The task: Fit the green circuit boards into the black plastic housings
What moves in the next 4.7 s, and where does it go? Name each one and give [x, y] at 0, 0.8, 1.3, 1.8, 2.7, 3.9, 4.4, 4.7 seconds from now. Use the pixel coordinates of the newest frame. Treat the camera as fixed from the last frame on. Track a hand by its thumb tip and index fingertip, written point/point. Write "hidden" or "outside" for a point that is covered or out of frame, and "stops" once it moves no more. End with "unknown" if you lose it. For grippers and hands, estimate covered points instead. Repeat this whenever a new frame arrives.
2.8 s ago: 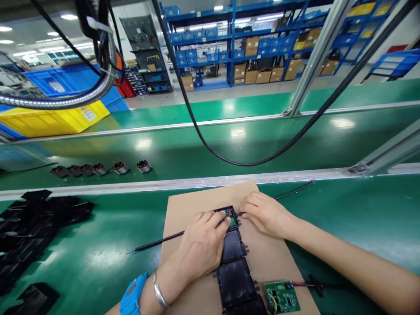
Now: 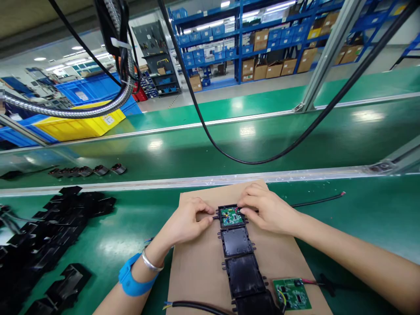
green circuit board with cables: [230, 216] [229, 222] [228, 157] [192, 159] stops
black plastic housing: [230, 216] [229, 222] [228, 158] [192, 159] stops
green circuit board with cables: [291, 294] [291, 294] [291, 294] [275, 264] [241, 243] [231, 241] [232, 238] [234, 238]
black plastic housing: [236, 242] [236, 242] [236, 242] [236, 242] [236, 242] [232, 241] [235, 240] [226, 238]
left hand: [210, 217]/[216, 215] [211, 222]/[212, 216] [213, 163]/[212, 159] [291, 308]/[274, 261] [214, 253]/[217, 255] [224, 241]/[220, 249] [214, 248]/[223, 243] [214, 248]/[225, 243]
right hand: [243, 208]/[239, 210] [240, 205]/[240, 195] [260, 158]/[256, 158] [293, 270]/[298, 279] [247, 238]/[238, 236] [238, 243]/[236, 239] [240, 238]/[239, 243] [233, 260]/[234, 257]

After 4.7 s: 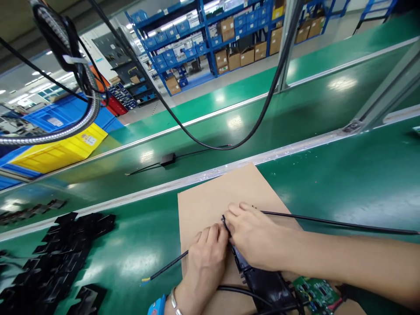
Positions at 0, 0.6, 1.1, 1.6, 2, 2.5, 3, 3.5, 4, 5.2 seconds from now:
black plastic housing: [226, 223] [237, 224] [237, 223] [237, 223] [237, 219] [235, 221] [234, 220] [232, 221] [235, 219] [231, 220]
left hand: [218, 235]/[227, 228] [222, 230]/[226, 227] [222, 228]/[225, 231] [226, 230]/[230, 223] [242, 237]/[248, 228] [244, 236]/[245, 237] [240, 239]/[244, 239] [239, 241]/[244, 239] [243, 238]/[248, 223] [228, 220]/[230, 211]
right hand: [236, 240]/[237, 238] [232, 215]/[233, 216] [227, 221]/[224, 225] [255, 212]/[258, 207] [260, 213]/[272, 218] [260, 209]/[260, 221] [260, 213]/[261, 223] [264, 216]/[260, 226] [259, 216]/[251, 216] [260, 209]/[249, 208]

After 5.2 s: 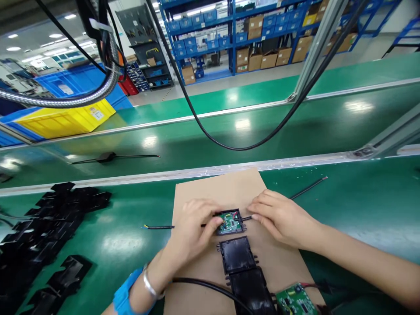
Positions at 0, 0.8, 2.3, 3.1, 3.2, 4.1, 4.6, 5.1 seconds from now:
green circuit board with cables: [229, 222] [220, 225] [161, 163] stops
black plastic housing: [229, 222] [220, 225] [161, 163] stops
green circuit board with cables: [296, 302] [296, 302] [296, 302] [241, 265] [240, 263] [231, 257] [233, 259] [241, 254]
black plastic housing: [237, 255] [237, 255] [237, 255] [237, 255] [237, 255] [228, 266] [229, 263] [232, 260]
left hand: [222, 221]/[226, 213] [202, 238]/[212, 228] [219, 204]/[221, 199] [241, 294]/[239, 285] [238, 292]/[234, 286] [223, 281]/[225, 252] [220, 276]/[228, 250] [222, 278]/[230, 252]
right hand: [256, 216]/[245, 214] [236, 230]/[226, 228] [267, 220]/[268, 224] [262, 269]/[251, 252] [262, 261]/[249, 253] [238, 257]/[237, 257] [250, 259]/[241, 264] [249, 264]/[236, 263]

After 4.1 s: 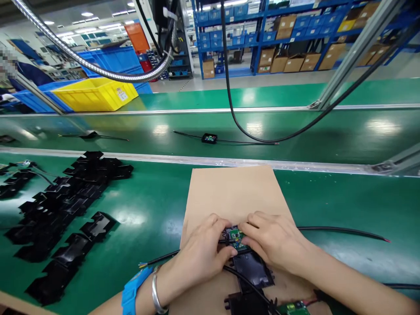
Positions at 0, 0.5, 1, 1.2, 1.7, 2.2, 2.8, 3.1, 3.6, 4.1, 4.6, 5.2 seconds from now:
green circuit board with cables: [237, 238] [237, 239] [245, 235] [243, 240] [240, 239] [239, 240] [235, 235] [236, 239] [249, 238] [246, 237] stops
black plastic housing: [237, 241] [241, 243] [243, 243] [244, 245] [238, 244] [234, 243] [231, 236] [234, 239] [248, 240] stops
left hand: [231, 251]/[235, 229] [229, 248]/[237, 229] [230, 249]/[239, 230] [232, 250]/[238, 230] [223, 242]/[228, 242] [229, 237]/[229, 246] [220, 245]/[226, 249] [225, 240]/[229, 241] [234, 252]/[243, 247] [245, 253]/[244, 257] [233, 252]/[244, 254] [236, 255]/[256, 240]
right hand: [246, 236]/[245, 236] [257, 239]/[248, 241] [256, 243]/[243, 240] [254, 240]/[248, 241] [251, 238]/[248, 242] [243, 240]/[249, 245] [244, 246]/[245, 248] [244, 246]/[239, 237] [266, 246]/[251, 229] [268, 249]/[254, 227] [275, 238]/[265, 242] [274, 242]/[261, 243]

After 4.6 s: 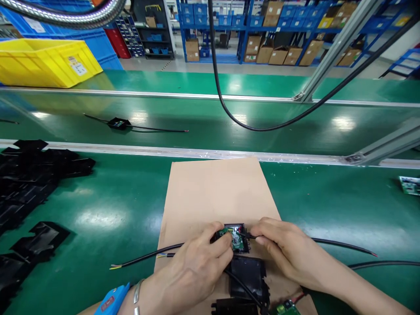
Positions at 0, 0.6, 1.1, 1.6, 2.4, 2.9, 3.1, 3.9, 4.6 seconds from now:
green circuit board with cables: [233, 238] [222, 228] [237, 235] [258, 270] [242, 249] [241, 221] [253, 218] [237, 128] [234, 130]
black plastic housing: [233, 238] [222, 229] [237, 235] [258, 272] [242, 250] [241, 221] [253, 218] [237, 128] [234, 130]
left hand: [219, 256]/[230, 256] [221, 259]/[244, 240] [228, 268]/[242, 239] [220, 260]/[245, 242] [225, 257]/[237, 249] [206, 237]/[221, 229] [206, 239]/[213, 233] [212, 136]/[210, 133] outside/[240, 257]
right hand: [263, 237]/[252, 242] [261, 241]/[248, 242] [260, 240]/[246, 232] [256, 239]/[246, 237] [258, 236]/[243, 236] [257, 238]/[244, 235] [257, 239]/[244, 236] [269, 123]/[264, 130] [261, 262]/[258, 266]

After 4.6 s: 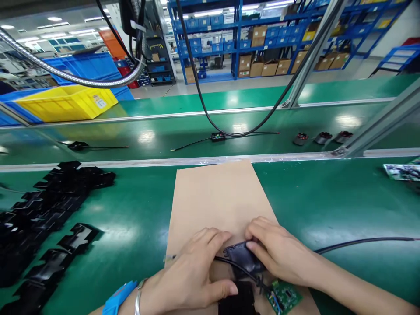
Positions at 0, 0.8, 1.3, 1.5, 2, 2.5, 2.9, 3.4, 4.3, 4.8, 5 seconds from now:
green circuit board with cables: [282, 296] [250, 256] [243, 246] [236, 255] [246, 254] [248, 253] [247, 256] [245, 256] [246, 251] [244, 250] [242, 250]
black plastic housing: [243, 259] [252, 242] [252, 242] [251, 245] [248, 251] [249, 251] [248, 252] [244, 251] [249, 250] stops
left hand: [236, 293]/[233, 238] [238, 266]/[254, 256] [242, 257]/[241, 247] [243, 261]/[241, 256] [234, 268]/[239, 236] [232, 243]/[243, 231] [239, 264]/[247, 233] [238, 264]/[244, 244] [231, 246]/[237, 249] [227, 251]/[236, 258] [223, 254]/[234, 258]
right hand: [253, 243]/[250, 246] [257, 258]/[263, 250] [263, 238]/[250, 232] [248, 250]/[241, 247] [255, 245]/[256, 252] [261, 246]/[258, 256] [259, 254]/[256, 256] [255, 252]/[254, 255] [256, 247]/[258, 258] [255, 248]/[254, 253] [255, 247]/[257, 255]

